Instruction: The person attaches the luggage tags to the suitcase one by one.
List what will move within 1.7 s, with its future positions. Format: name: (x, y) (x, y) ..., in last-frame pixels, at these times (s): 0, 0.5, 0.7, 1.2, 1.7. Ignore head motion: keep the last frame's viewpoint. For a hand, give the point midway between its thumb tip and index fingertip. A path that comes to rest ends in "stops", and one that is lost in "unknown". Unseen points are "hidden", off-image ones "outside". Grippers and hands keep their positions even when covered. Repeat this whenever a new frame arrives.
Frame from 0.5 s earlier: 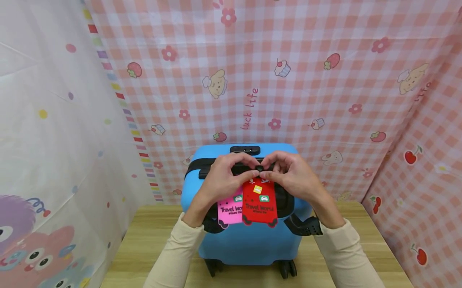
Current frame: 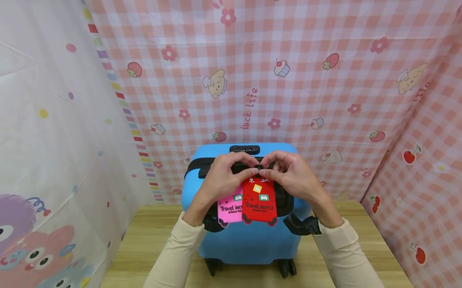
left hand: (256, 167) (256, 166) (256, 166) (256, 166) (231, 157)

